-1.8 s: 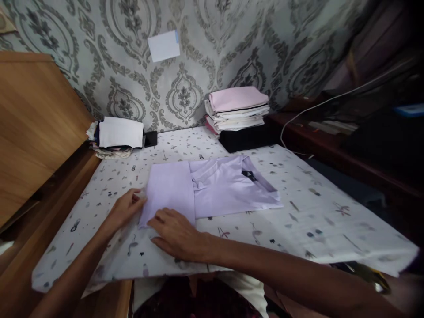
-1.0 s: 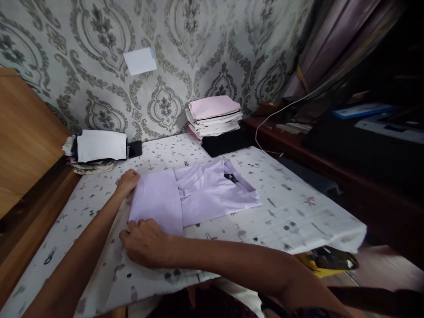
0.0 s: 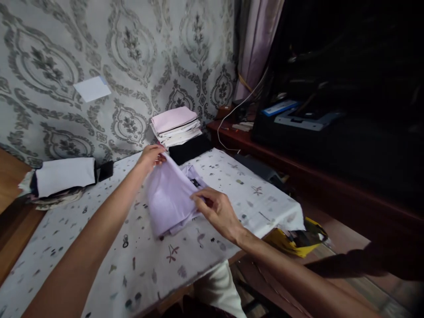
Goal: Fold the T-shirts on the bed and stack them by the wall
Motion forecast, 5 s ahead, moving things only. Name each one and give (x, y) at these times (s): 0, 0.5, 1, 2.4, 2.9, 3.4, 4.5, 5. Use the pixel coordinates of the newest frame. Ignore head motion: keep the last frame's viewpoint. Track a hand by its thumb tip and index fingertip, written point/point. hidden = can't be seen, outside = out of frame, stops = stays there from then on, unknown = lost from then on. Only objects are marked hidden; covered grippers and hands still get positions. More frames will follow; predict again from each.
lavender T-shirt: (174, 196) (188, 195) (184, 194) (181, 190) (182, 197) (182, 193) (157, 208) (171, 111)
left hand: (167, 151)/(164, 151) (190, 161)/(187, 159) (175, 221)/(170, 198) (155, 176)/(155, 176) (173, 192)/(169, 182) (166, 202)/(166, 200) (138, 211)/(133, 203) (151, 116)/(148, 107)
right hand: (194, 198)/(189, 202) (214, 197)/(208, 201) (180, 183)/(177, 179) (164, 230)/(167, 232) (180, 178)/(178, 173) (188, 175)/(190, 169) (169, 183)/(169, 181) (187, 101)/(186, 97)

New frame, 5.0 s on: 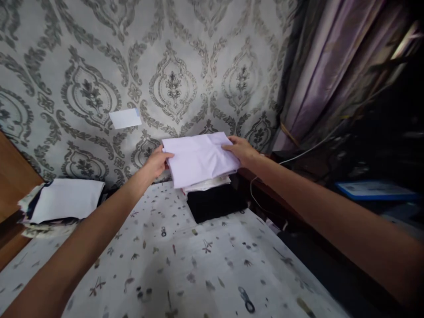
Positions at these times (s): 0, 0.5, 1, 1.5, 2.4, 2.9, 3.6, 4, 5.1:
white T-shirt: (68, 200) (68, 200) (74, 197) (72, 197) outside outside outside outside outside
left hand: (175, 157)/(174, 145) (174, 169)/(173, 161) (76, 213)/(78, 198) (58, 214)/(61, 217) outside outside (90, 214)/(97, 210) (81, 224)/(89, 217) (51, 239)/(55, 235)
right hand: (221, 148)/(220, 143) (189, 158)/(191, 151) (187, 161)/(189, 155) (161, 200)/(157, 195) unknown

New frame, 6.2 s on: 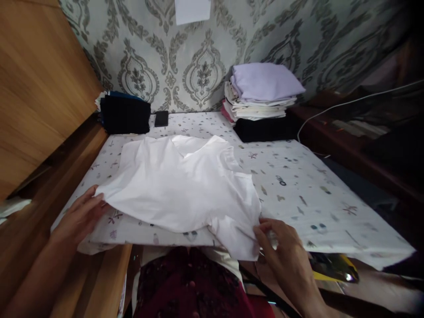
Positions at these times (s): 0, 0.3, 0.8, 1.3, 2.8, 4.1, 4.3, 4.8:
white T-shirt: (182, 185) (186, 183) (181, 191) (177, 203) (178, 205) (188, 197) (191, 195) (187, 196)
left hand: (108, 192)/(106, 189) (113, 187)/(117, 185) (108, 204)/(100, 196) (102, 219)/(94, 219) (132, 145)/(133, 143) (187, 141)/(187, 135) (190, 132)/(190, 131) (186, 162)/(187, 151)
right hand: (255, 227)/(258, 233) (261, 226)/(257, 226) (280, 246)/(269, 236) (260, 286)/(262, 291) (210, 150)/(202, 149) unknown

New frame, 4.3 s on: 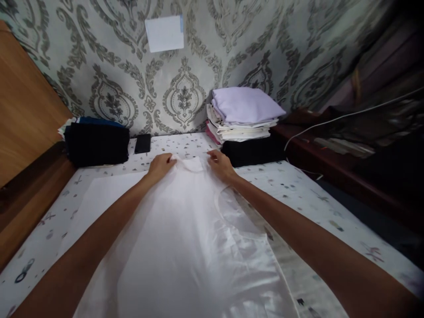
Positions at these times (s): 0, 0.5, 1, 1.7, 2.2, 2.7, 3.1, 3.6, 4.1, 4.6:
white T-shirt: (179, 243) (173, 250) (164, 255) (160, 260) (160, 257) (162, 267) (164, 249) (157, 263) (142, 292) (148, 273)
left hand: (173, 161)/(173, 159) (169, 202)/(170, 186) (98, 212)/(96, 196) (58, 267)/(49, 262) (51, 289)/(47, 272) (66, 240)/(65, 227) (112, 181)/(117, 175) (96, 192)/(97, 192) (74, 241)/(88, 233) (90, 210)/(93, 205)
right hand: (209, 160)/(206, 154) (194, 185)/(188, 175) (197, 191)/(194, 179) (203, 218)/(199, 199) (205, 218)/(200, 203) (208, 191)/(203, 187) (195, 159)/(192, 156) (215, 161)/(218, 164) (244, 280)/(234, 282) (227, 184)/(228, 188)

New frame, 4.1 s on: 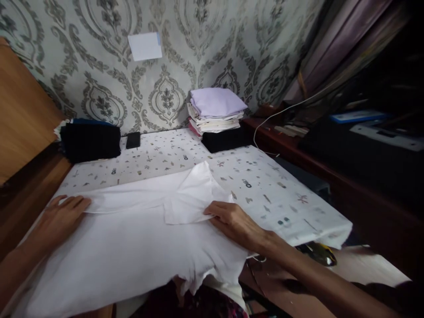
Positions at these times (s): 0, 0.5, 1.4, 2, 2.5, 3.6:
white T-shirt: (139, 238) (144, 234) (158, 232) (150, 235) (150, 233) (157, 231)
left hand: (81, 213)/(91, 211) (92, 191)/(94, 190) (77, 187)/(72, 192) (108, 202)/(107, 187) (108, 202)/(106, 187) (176, 204)/(177, 186)
right hand: (210, 217)/(205, 221) (204, 163)/(204, 166) (190, 177)/(189, 166) (201, 167)/(197, 162) (196, 187)/(190, 178) (191, 198)/(188, 183)

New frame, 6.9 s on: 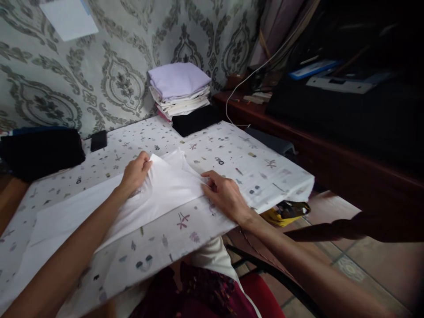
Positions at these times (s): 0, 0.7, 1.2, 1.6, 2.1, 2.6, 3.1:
left hand: (151, 163)/(149, 164) (144, 176)/(143, 172) (142, 208)/(143, 188) (82, 230)/(85, 209) (27, 243)/(38, 234) (20, 254)/(23, 252) (55, 238)/(57, 218)
right hand: (206, 186)/(200, 178) (203, 185)/(200, 184) (171, 195)/(166, 190) (143, 199)/(140, 185) stops

